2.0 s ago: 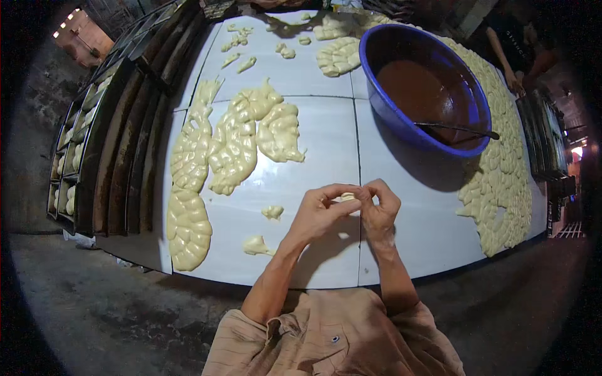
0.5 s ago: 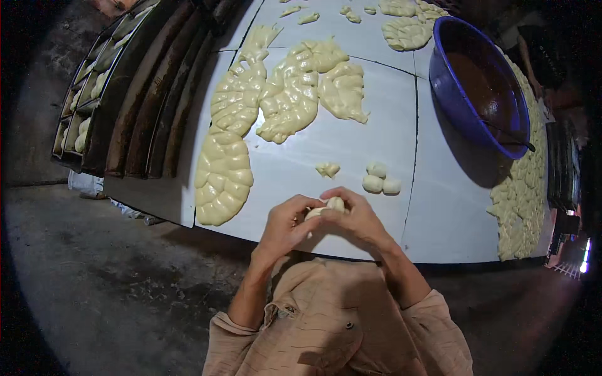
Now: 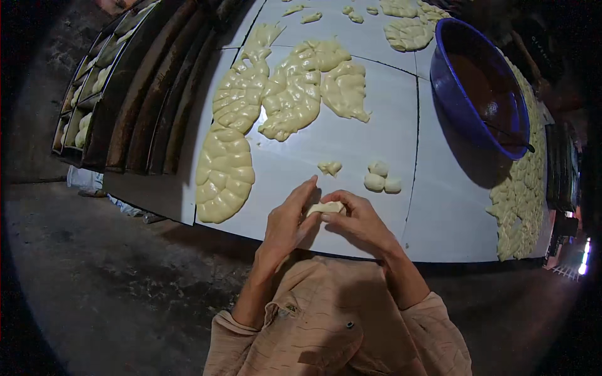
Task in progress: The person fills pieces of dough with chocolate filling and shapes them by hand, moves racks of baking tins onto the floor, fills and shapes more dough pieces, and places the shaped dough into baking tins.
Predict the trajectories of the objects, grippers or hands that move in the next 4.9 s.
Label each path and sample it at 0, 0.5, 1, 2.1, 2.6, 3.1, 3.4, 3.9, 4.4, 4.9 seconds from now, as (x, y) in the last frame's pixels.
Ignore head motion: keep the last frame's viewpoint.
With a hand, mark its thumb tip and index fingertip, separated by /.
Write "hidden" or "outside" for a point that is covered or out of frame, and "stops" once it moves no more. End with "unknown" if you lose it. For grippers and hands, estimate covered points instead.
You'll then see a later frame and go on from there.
pale dough piece: (326, 208) (338, 210) (377, 184) (468, 158) (457, 118) (488, 112) (459, 129) (430, 128) (432, 134) (426, 155)
left hand: (320, 214)/(312, 174) (324, 216)/(326, 200) (329, 220)/(300, 172) (465, 182)/(450, 133) (430, 158)/(424, 148) (465, 132)/(462, 135) (442, 121)/(447, 128) (425, 128)/(420, 121) (430, 133)/(426, 128) (424, 145)/(423, 143)
right hand: (330, 208)/(325, 203) (332, 212)/(335, 205) (379, 186)/(375, 171) (473, 156)/(468, 149) (453, 117)/(453, 117) (491, 97)/(485, 97) (471, 122)/(466, 116) (431, 139)/(433, 130) (435, 145)/(436, 138) (432, 141)/(427, 147)

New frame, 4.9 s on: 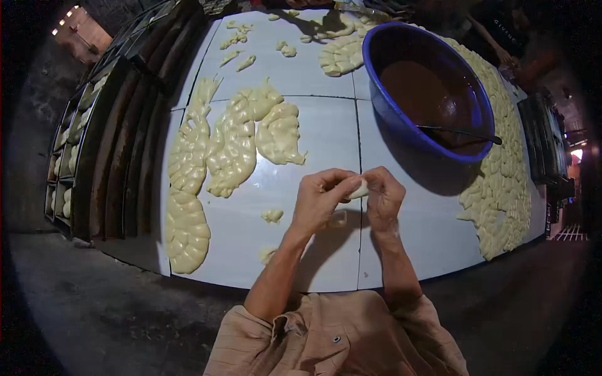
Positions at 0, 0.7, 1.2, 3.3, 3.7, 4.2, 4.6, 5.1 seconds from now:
pale dough piece: (358, 190) (332, 212) (338, 207) hidden hidden hidden hidden hidden
pale dough piece: (267, 255) (267, 255) (267, 255) (316, 217) (329, 222) (391, 221) (432, 122) (436, 128)
left hand: (356, 179)/(357, 176) (326, 229)/(327, 202) (241, 251)/(237, 235) (283, 236)/(256, 197) (315, 226)/(315, 217) (397, 239)/(375, 173) (387, 203)/(384, 184) (391, 190)/(388, 178)
right hand: (363, 174)/(364, 178) (338, 216)/(337, 202) (288, 265)/(279, 248) (325, 214)/(322, 204) (327, 220)/(327, 210) (396, 215)/(389, 204) (433, 116)/(430, 118) (430, 115)/(426, 119)

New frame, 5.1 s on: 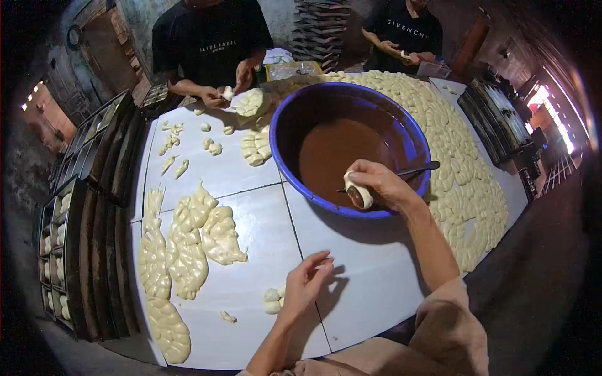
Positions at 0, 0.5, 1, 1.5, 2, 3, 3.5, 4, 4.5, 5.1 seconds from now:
pale dough piece: (357, 191) (328, 246) (315, 247) (316, 256) (308, 266) (321, 277) (303, 295) (308, 291) stops
left hand: (330, 262)/(328, 250) (312, 242)/(318, 238) (307, 247)/(310, 242) (309, 247)/(313, 242) (303, 249)/(312, 248) (319, 272)/(321, 261) (295, 280)/(301, 270) (303, 298)/(301, 281) (343, 293)/(337, 266) (423, 254)/(425, 237)
right hand: (350, 179)/(348, 183) (339, 251)/(336, 235) (325, 258)/(319, 235) (321, 257)/(322, 249) (319, 270)/(314, 259) (328, 263)/(344, 257) (314, 297)/(314, 283) (314, 291)/(312, 279) (410, 283)/(410, 280) (437, 237)/(442, 227)

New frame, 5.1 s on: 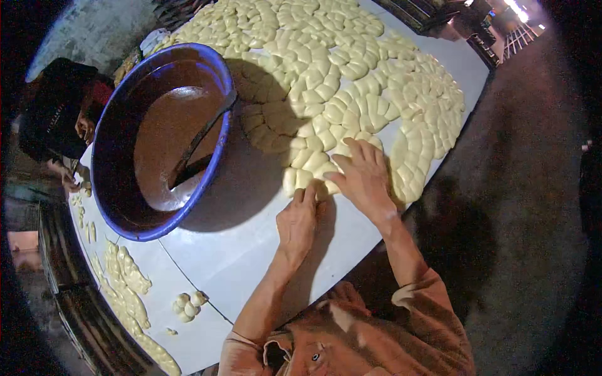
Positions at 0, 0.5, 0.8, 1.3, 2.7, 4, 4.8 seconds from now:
pale dough piece: (325, 186) (327, 206) (289, 302) (232, 315) (242, 323) (245, 308) (207, 306)
left hand: (321, 203)/(314, 181) (327, 243)/(319, 229) (275, 315)/(268, 307) (217, 343)/(202, 335) (231, 333)/(223, 326) (248, 332)/(231, 321) (212, 328)/(179, 292)
right hand: (331, 175)/(336, 156) (336, 215)/(340, 206) (297, 302)/(300, 291) (249, 311)/(255, 297) (248, 325)/(245, 316) (246, 315)/(234, 300) (212, 311)/(208, 296)

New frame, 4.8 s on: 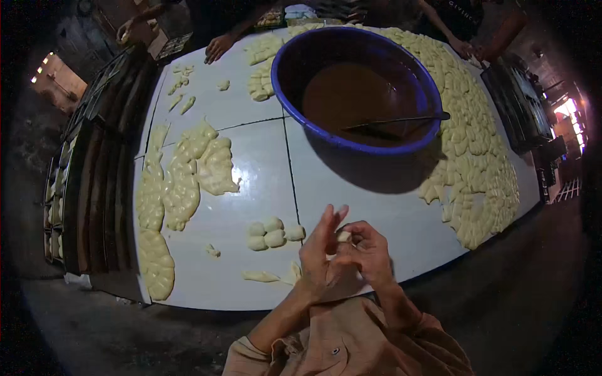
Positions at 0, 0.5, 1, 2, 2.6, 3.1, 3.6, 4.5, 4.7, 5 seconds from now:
pale dough piece: (344, 236) (361, 132) (348, 133) (302, 202) (296, 218) (296, 211) (290, 228) (289, 222) stops
pale dough piece: (273, 276) (273, 276) (273, 276) (273, 276) (273, 276) (273, 276) (273, 276) (278, 272) (293, 265) (283, 259)
left hand: (352, 255)/(331, 208) (356, 223)/(341, 193) (335, 219)/(334, 205) (298, 192)/(300, 185) (291, 212)/(302, 203) (269, 208)/(262, 190) (282, 239)/(281, 221) (276, 279)/(275, 270) (276, 281)/(271, 266) (296, 283)/(268, 246)
right hand: (341, 244)/(342, 229) (367, 118)/(360, 116) (340, 123)/(341, 127) (303, 209)/(301, 201) (298, 210)/(306, 206) (302, 217)/(301, 205) (292, 241)/(291, 217) (280, 273)/(281, 267) (299, 259)/(299, 253) (300, 255)/(295, 240)

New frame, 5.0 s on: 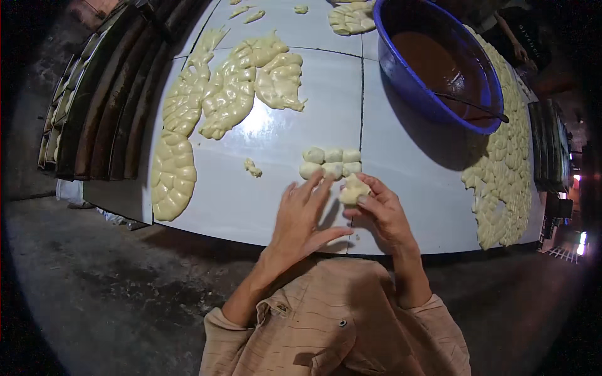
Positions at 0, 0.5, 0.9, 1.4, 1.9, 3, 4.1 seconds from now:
pale dough piece: (354, 191) (405, 182) (493, 120) (441, 92) (447, 108) (404, 143) (376, 169)
left hand: (345, 225)/(330, 174) (382, 199)/(353, 144) (428, 190)/(413, 139) (398, 173)/(395, 158) (411, 115)/(417, 116) (386, 143)/(393, 137) (298, 200)/(292, 198)
right hand: (361, 193)/(353, 177) (375, 193)/(382, 178) (456, 123)/(449, 118) (420, 99)/(418, 98) (441, 113)/(434, 104) (403, 141)/(417, 131) (372, 180)/(380, 164)

